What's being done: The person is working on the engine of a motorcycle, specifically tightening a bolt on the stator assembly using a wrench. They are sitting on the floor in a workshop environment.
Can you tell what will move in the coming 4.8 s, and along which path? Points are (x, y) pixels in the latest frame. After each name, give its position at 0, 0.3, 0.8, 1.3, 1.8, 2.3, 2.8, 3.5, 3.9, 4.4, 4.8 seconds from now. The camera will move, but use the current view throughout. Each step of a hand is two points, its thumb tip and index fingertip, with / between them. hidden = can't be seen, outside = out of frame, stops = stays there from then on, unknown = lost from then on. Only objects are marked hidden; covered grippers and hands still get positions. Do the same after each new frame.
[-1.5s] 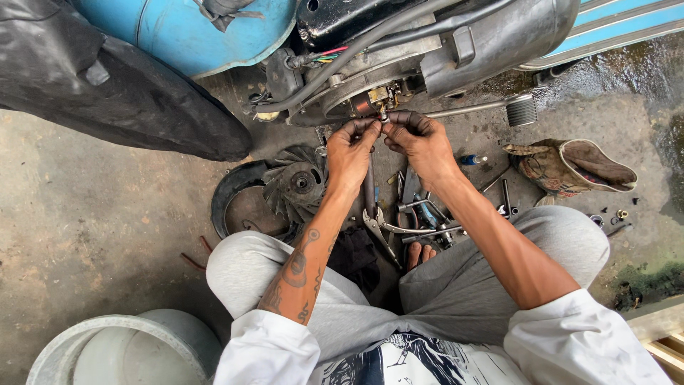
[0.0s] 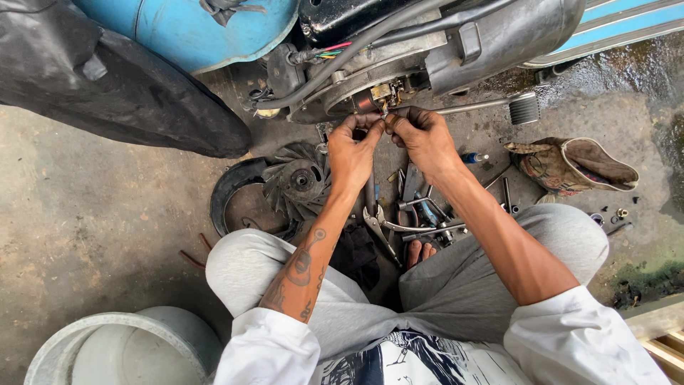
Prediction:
left hand: (384, 122)/(379, 118) (384, 121)/(382, 119) (381, 122)/(383, 119) (380, 118)/(380, 121) (380, 118)/(379, 119) (381, 120)/(380, 120) (385, 122)/(379, 120) (381, 119)/(377, 118) (367, 117)/(368, 121) (360, 116)/(364, 121) (361, 115)/(365, 119)

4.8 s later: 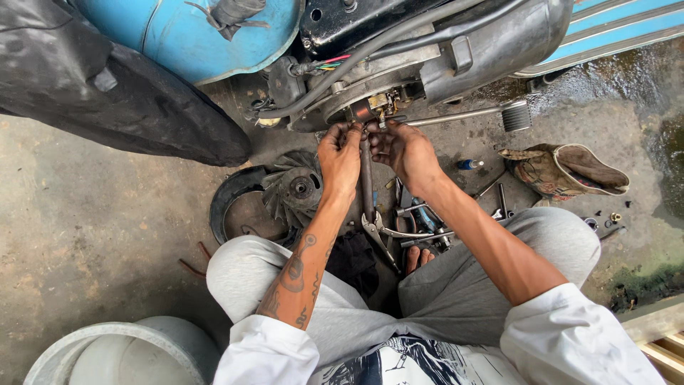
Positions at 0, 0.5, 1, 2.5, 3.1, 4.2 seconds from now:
left hand: (359, 125)/(362, 128) (357, 126)/(360, 129) (359, 125)/(363, 129) (355, 126)/(359, 128) (353, 127)/(357, 129) (372, 132)/(375, 129)
right hand: (388, 121)/(372, 129) (385, 123)/(376, 131) (389, 116)/(378, 131) (384, 124)/(372, 133) (393, 115)/(374, 131) (375, 139)/(379, 130)

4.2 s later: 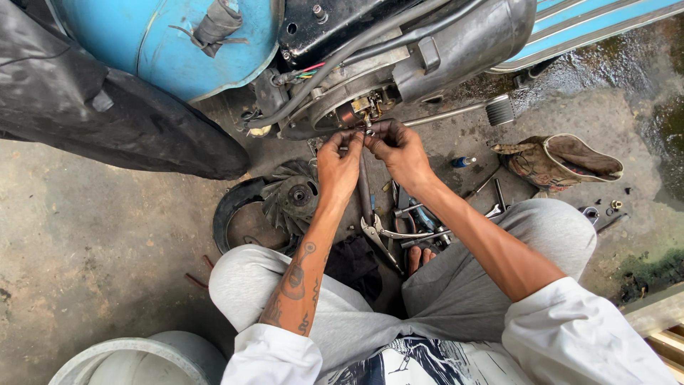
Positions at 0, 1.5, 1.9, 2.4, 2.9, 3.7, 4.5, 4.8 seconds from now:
right hand: (364, 141)/(368, 133) (367, 129)/(368, 124) stops

